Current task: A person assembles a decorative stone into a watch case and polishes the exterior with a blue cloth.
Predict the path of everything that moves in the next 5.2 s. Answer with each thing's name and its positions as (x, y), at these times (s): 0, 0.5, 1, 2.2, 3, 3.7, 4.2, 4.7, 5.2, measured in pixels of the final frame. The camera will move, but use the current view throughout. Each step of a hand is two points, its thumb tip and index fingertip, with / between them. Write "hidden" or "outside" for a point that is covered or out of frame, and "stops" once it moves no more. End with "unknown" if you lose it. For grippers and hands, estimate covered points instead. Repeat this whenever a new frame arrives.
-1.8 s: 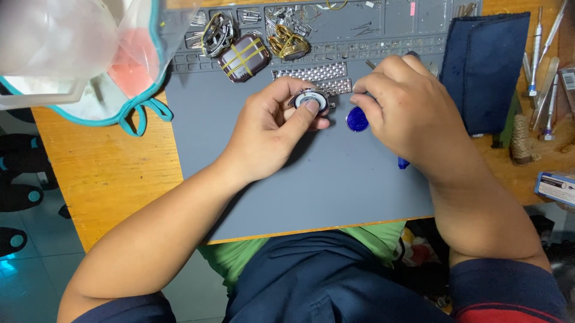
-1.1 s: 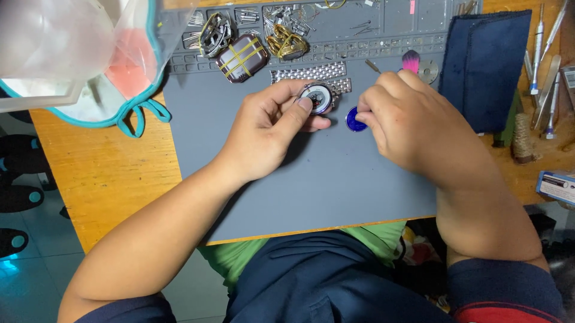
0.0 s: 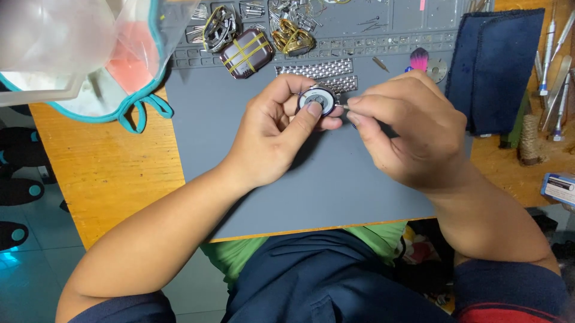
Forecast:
round metal watch case: (317, 100) (320, 104) (319, 105) (305, 86) (298, 74) (317, 94) (323, 111) (322, 120) (322, 121)
white plastic spacer ring: (316, 101) (319, 105) (318, 106) (310, 106) (327, 145) (321, 144) (321, 144) hidden hidden
watch movement with blue dial: (316, 102) (319, 105) (318, 106) (305, 85) (298, 75) (317, 94) (323, 111) (322, 119) (322, 120)
thin metal pin tool: (345, 107) (347, 108) (345, 109) hidden hidden (363, 95) (352, 102) (344, 111) (344, 112)
left hand: (317, 108)/(319, 95) (320, 112)/(321, 99) (319, 111)/(322, 98) (306, 100)/(308, 75) (285, 88)/(297, 61) (310, 104)/(310, 86) (325, 119)/(336, 93) (329, 120)/(339, 109) (327, 120)/(335, 119)
right hand: (351, 102)/(354, 105) (345, 105)/(356, 101) (345, 108)/(357, 102) (342, 123)/(336, 99) (343, 147)/(348, 155) (368, 102)/(365, 89) (367, 98)/(364, 95) (352, 110)/(352, 108) (355, 111)/(352, 108)

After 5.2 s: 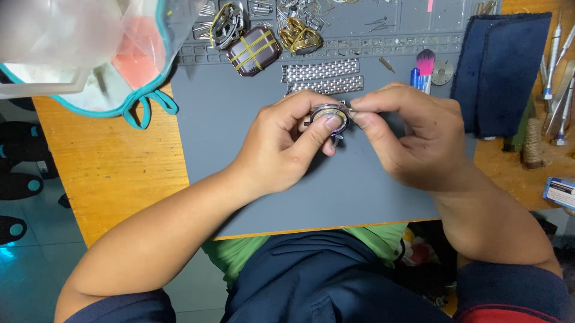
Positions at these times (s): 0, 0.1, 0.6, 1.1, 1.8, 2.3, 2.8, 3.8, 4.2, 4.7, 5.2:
left hand: (334, 118)/(342, 118) (335, 118)/(342, 115) (334, 117)/(346, 106) (332, 121)/(343, 105) (331, 120)/(342, 104) (332, 120)/(341, 104) (334, 121)/(346, 105) (333, 121)/(346, 108) stops
right hand: (362, 109)/(359, 107) (362, 109)/(358, 109) (360, 111)/(354, 111) (356, 114)/(352, 112) (345, 118)/(346, 111) (350, 117)/(349, 110) (357, 114)/(351, 115) (358, 115)/(354, 115) (358, 116)/(351, 115) (358, 117)/(350, 116) (374, 101)/(358, 100)

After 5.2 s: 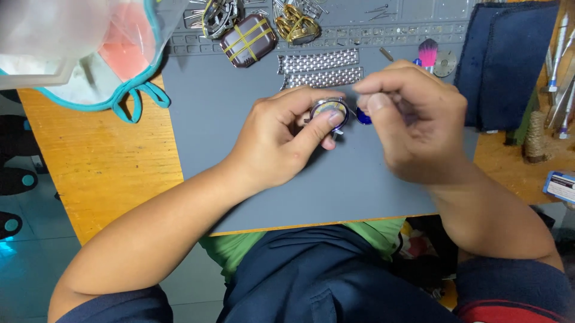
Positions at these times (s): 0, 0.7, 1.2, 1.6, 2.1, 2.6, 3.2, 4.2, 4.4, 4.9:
thin metal pin tool: hidden hidden hidden (355, 96) (349, 105) (348, 106) (349, 111) hidden hidden hidden
left hand: (337, 116)/(347, 102) (340, 124)/(343, 113) (334, 113)/(341, 107) (331, 109)/(340, 92) (331, 115)/(344, 101) (332, 115)/(344, 101) (332, 119)/(345, 107) (341, 127)/(352, 110) (344, 129)/(350, 99) (343, 123)/(347, 105)
right hand: (375, 93)/(359, 92) (355, 104)/(352, 109) (371, 88)/(357, 87) (365, 98)/(364, 89) (360, 106)/(359, 100) (359, 106)/(359, 100) (359, 109)/(362, 107) (374, 101)/(359, 97) (356, 105)/(354, 107) (417, 19)/(416, 40)

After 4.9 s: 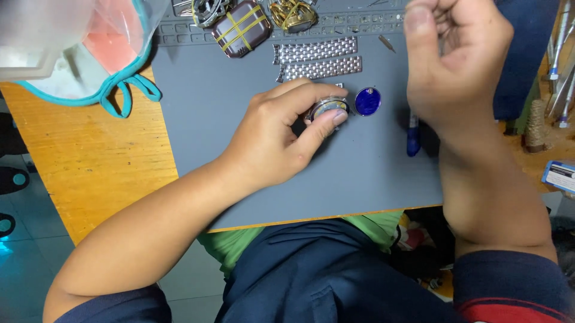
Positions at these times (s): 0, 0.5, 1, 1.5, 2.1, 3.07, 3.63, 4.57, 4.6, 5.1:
round metal watch case: (329, 110) (333, 101) (324, 77) (336, 74) (323, 64) (326, 99) (338, 104) (344, 106) (345, 109) (342, 120)
watch movement with blue dial: (330, 110) (333, 97) (323, 75) (339, 82) (356, 91) (350, 107) (350, 109) stops
left hand: (342, 116)/(346, 96) (323, 97)/(349, 81) (313, 88)/(329, 56) (322, 97)/(333, 58) (310, 79)/(317, 52) (322, 100)/(328, 87) (324, 114)/(331, 107) (325, 109)/(336, 104) (327, 111)/(337, 106) (327, 120)/(337, 112)

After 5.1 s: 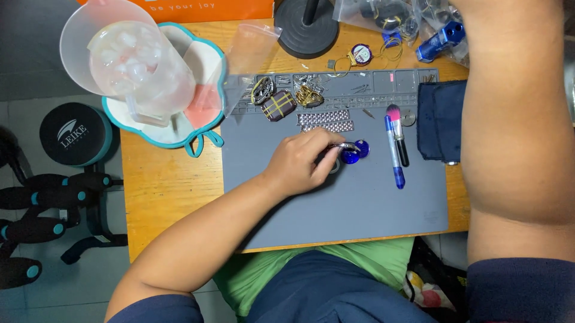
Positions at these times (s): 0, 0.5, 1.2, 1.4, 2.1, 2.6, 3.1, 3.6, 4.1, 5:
round metal watch case: (346, 147) (336, 137) (344, 142) (337, 135) (337, 144) (341, 145) (332, 139) (351, 142) (372, 147) (373, 141)
dark blue polishing cloth: (442, 121) (442, 121) (442, 121) (442, 121) (442, 121) (455, 114) (497, 132) (420, 213) (402, 173) (370, 179)
left hand: (337, 147)/(343, 142) (329, 140)/(334, 132) (341, 139)/(345, 127) (338, 140)/(338, 135) (336, 135)/(328, 142) (334, 141)/(346, 130) (326, 137)/(346, 125) (376, 195)/(374, 172) (335, 153)/(334, 119) (315, 177)/(339, 164)

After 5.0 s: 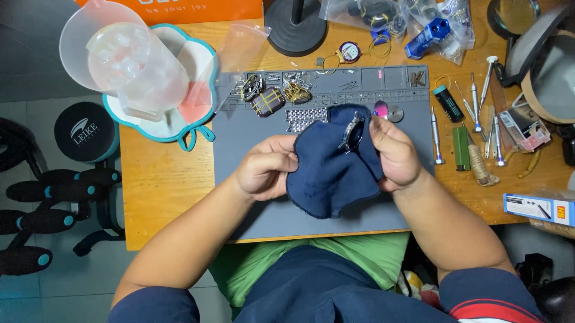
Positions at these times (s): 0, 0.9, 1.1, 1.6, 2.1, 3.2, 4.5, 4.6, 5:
round metal watch case: (353, 133) (324, 140) (321, 139) (326, 144) (325, 151) (325, 150) (337, 130) (333, 140) (329, 145)
dark blue polishing cloth: (334, 163) (323, 149) (320, 146) (330, 162) (328, 162) (328, 163) (331, 148) (324, 156) (324, 160)
left hand: (297, 167)/(319, 154) (319, 154)/(315, 152) (313, 146)/(309, 152) (322, 156)/(322, 169) (321, 152)/(327, 146) (317, 148)/(317, 149) (314, 151)/(323, 133) (316, 150)/(321, 140) (318, 152)/(316, 152)
right hand: (368, 121)/(354, 125) (333, 145)/(325, 137) (332, 142)/(325, 147) (338, 150)/(340, 163) (331, 160)/(332, 165) (332, 155)/(330, 165) (348, 136)/(335, 138) (339, 145)/(327, 151) (334, 145)/(328, 162)

